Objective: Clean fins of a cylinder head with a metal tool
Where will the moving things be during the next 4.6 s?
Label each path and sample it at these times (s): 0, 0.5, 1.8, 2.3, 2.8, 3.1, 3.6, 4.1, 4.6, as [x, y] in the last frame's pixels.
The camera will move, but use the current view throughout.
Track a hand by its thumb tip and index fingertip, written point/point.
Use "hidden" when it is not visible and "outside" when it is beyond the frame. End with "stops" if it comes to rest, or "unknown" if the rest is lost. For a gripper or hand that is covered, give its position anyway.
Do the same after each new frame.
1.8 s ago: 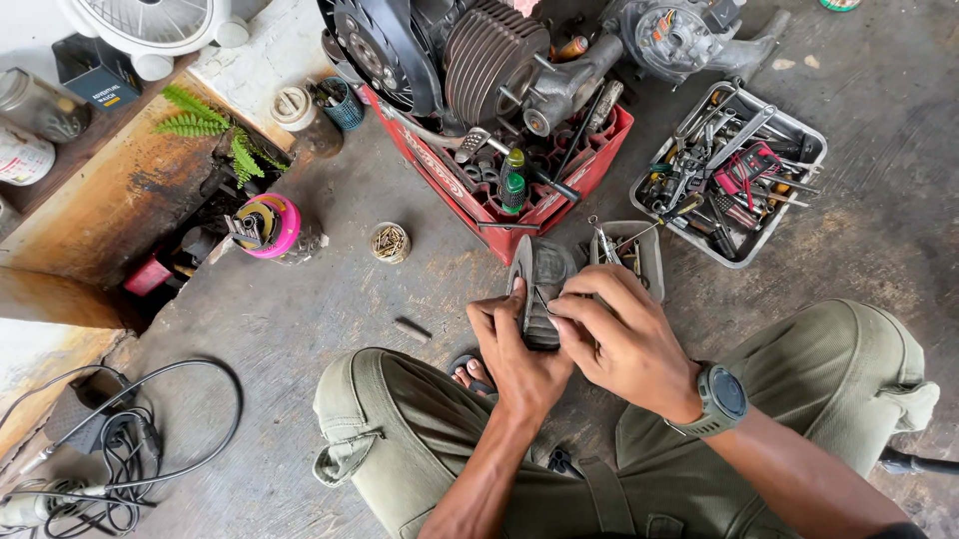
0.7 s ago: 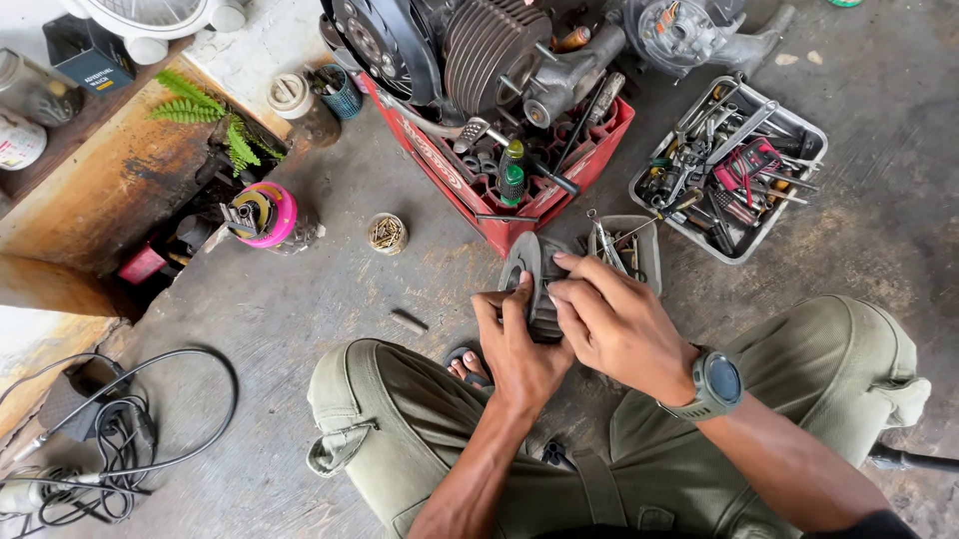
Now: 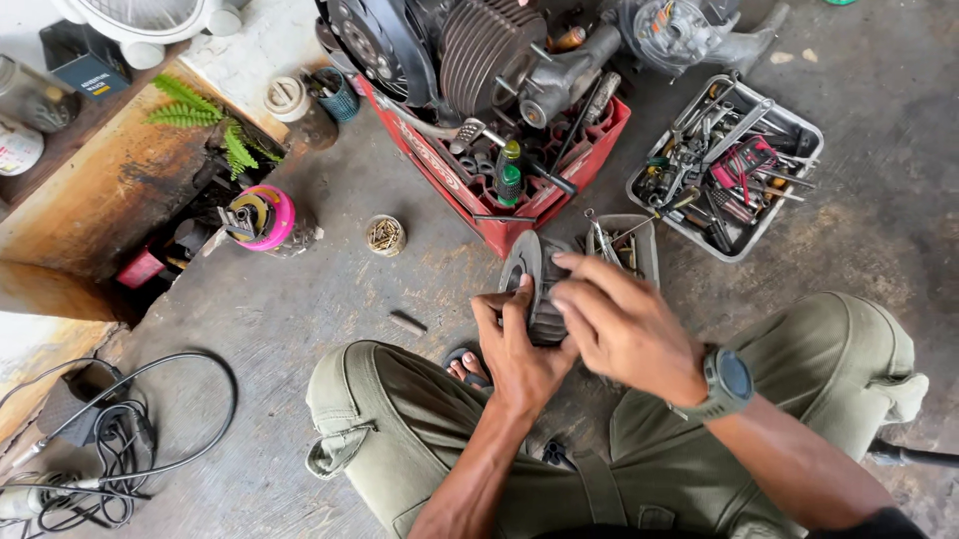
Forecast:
right hand: [558, 299]/[548, 298] [562, 307]/[550, 303] [568, 299]/[565, 295] [560, 306]/[551, 307] [572, 291]/[568, 292] [561, 318]/[555, 318] [574, 297]/[567, 296] [577, 304]/[561, 303] [568, 303]/[559, 305]

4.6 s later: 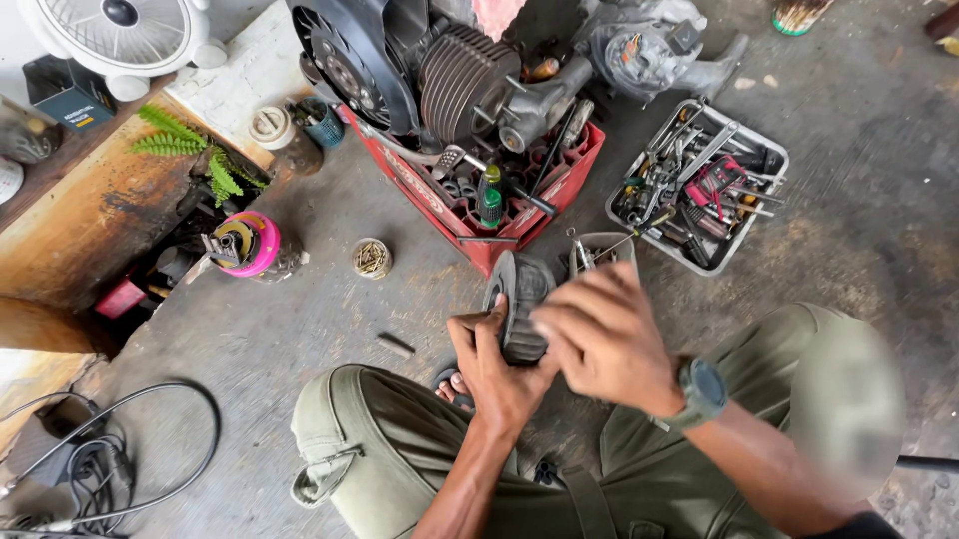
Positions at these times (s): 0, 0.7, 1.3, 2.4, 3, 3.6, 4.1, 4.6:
grey finned cylinder head: [521, 307] [526, 310] [535, 318] [545, 342] [532, 332] [528, 335] [539, 343] [543, 347]
small flat scraping tool: hidden [599, 259] [597, 257] [601, 282] [587, 276] [579, 275] [576, 286] [579, 292]
left hand: [547, 330]/[503, 302] [561, 337]/[508, 302] [575, 361]/[521, 328] [529, 385]/[509, 327] [529, 348]/[509, 316] [530, 344]/[510, 317] [517, 340]/[508, 311] [522, 349]/[514, 314]
right hand: [543, 321]/[534, 323] [612, 259]/[605, 255] [614, 260]/[610, 253] [623, 291]/[613, 280] [606, 279]/[597, 273] [600, 279]/[592, 272] [605, 283]/[585, 288] [608, 289]/[588, 292]

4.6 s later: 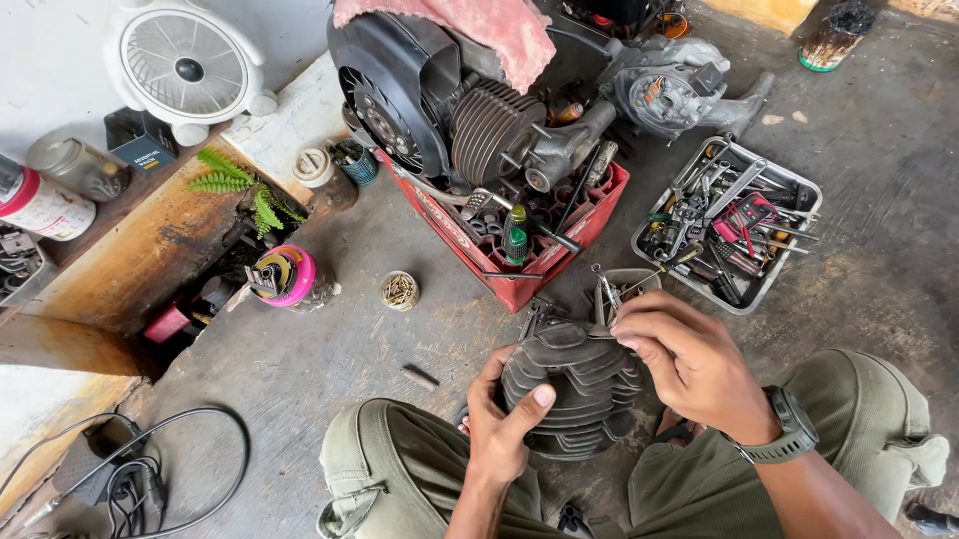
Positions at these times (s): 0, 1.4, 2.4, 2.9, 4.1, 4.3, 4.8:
small flat scraping tool: [605, 335] [587, 344] [588, 338] hidden [591, 338] [608, 329] [652, 303]
left hand: [548, 391]/[541, 354] [593, 406]/[551, 358] [592, 405]/[554, 365] [595, 403]/[555, 367] [592, 404]/[556, 366] [597, 405]/[560, 367] [602, 434]/[557, 371]
right hand: [634, 334]/[614, 335] [604, 356]/[592, 344] [606, 342]/[594, 337] [606, 344]/[593, 342] [615, 338]/[595, 336] [604, 349]/[590, 347] [666, 305]/[654, 298]

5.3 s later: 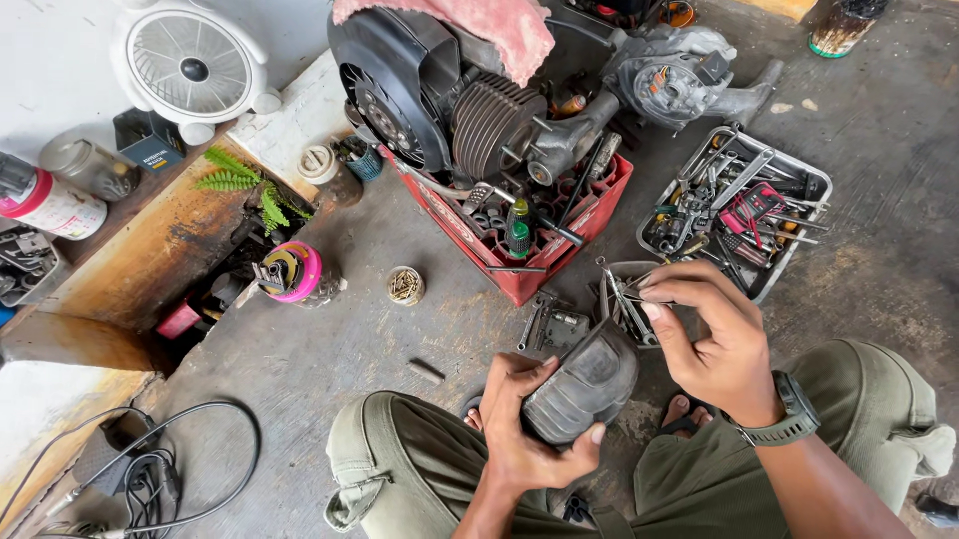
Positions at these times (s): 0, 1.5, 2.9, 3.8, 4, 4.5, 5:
grey finned cylinder head: [580, 385] [549, 354] [564, 351] [542, 349] stops
small flat scraping tool: [637, 296] [551, 352] [573, 345] [557, 348] [554, 353] [547, 363] [561, 372]
left hand: [599, 428]/[554, 362] [574, 380]/[525, 343] [590, 373]/[546, 342] [570, 369]/[522, 341] [568, 374]/[515, 341] [556, 372]/[520, 347] [570, 380]/[522, 344]
right hand: [653, 304]/[646, 293] [584, 359]/[561, 354] [594, 360]/[582, 347] [585, 352]/[556, 347] [581, 365]/[559, 367] [569, 392]/[558, 391] [584, 388]/[578, 396]

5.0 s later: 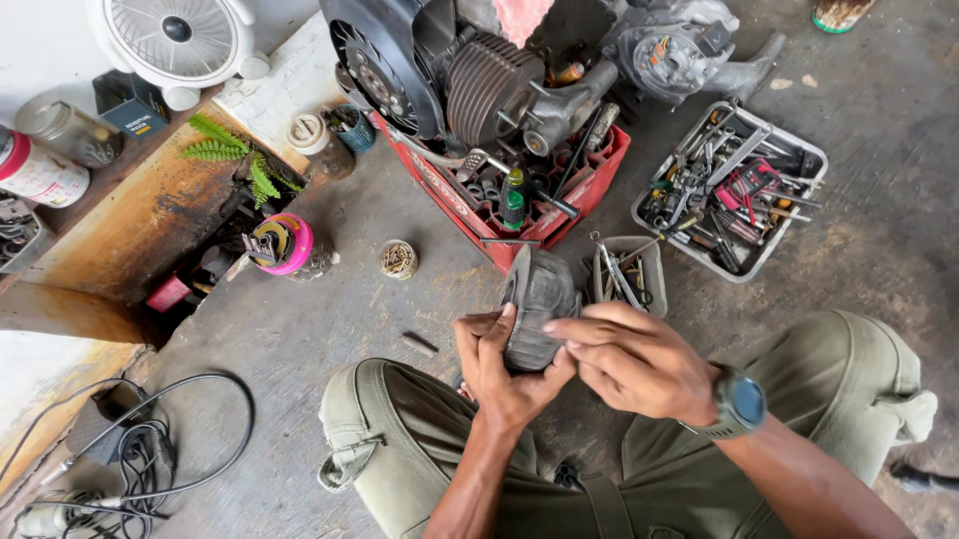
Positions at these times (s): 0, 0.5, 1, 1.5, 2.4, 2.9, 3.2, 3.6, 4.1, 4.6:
grey finned cylinder head: [539, 308] [537, 307] [536, 306] [537, 307] [542, 315] [543, 309] [545, 311] [550, 307] [561, 321] [579, 328]
small flat scraping tool: [551, 329] [566, 326] [567, 314] [571, 314] [564, 322] [543, 318] [561, 312] [591, 253] [581, 249] [595, 243]
left hand: [561, 341]/[513, 306] [563, 340]/[508, 308] [564, 339]/[506, 308] [563, 337]/[505, 307] [569, 350]/[510, 312] [564, 339]/[514, 307] [570, 335]/[522, 304] [575, 330]/[523, 304] [495, 310]/[556, 280] [531, 318]/[544, 274]
right hand: [574, 345]/[568, 353] [589, 329]/[588, 341] [588, 322]/[588, 338] [596, 325]/[603, 345] [584, 341]/[576, 352] [569, 332]/[551, 331] [576, 326]/[563, 323] [618, 265]/[619, 261] [598, 258]/[600, 254] [616, 254]/[614, 247]

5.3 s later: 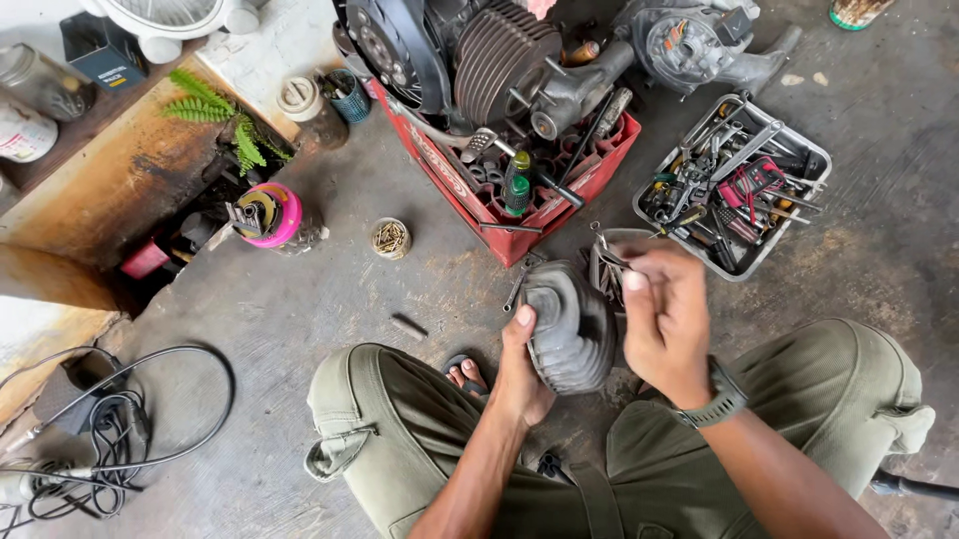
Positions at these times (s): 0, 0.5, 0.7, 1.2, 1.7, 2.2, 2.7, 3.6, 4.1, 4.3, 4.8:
grey finned cylinder head: [566, 326] [511, 300] [509, 301] [500, 304] [497, 301] [496, 302] [502, 300] [507, 306] stops
small flat scraping tool: [613, 260] [549, 326] [535, 337] [540, 331] [534, 335] [518, 342] [523, 341] [525, 353] [517, 347] stops
left hand: [529, 319]/[553, 298] [484, 301]/[451, 259] [479, 304]/[451, 261] [480, 305]/[433, 265] [488, 297]/[432, 256] [490, 297]/[437, 260] [491, 298]/[444, 263] [491, 300]/[443, 264] [480, 293]/[446, 259] stops
right hand: [632, 275]/[638, 265] [566, 341]/[556, 327] [546, 351]/[544, 331] [551, 346]/[536, 324] [540, 348]/[530, 335] [531, 356]/[516, 350] [542, 347]/[527, 341] [538, 368]/[524, 364] [531, 369]/[525, 366] [535, 370]/[519, 369] [535, 368]/[532, 370]

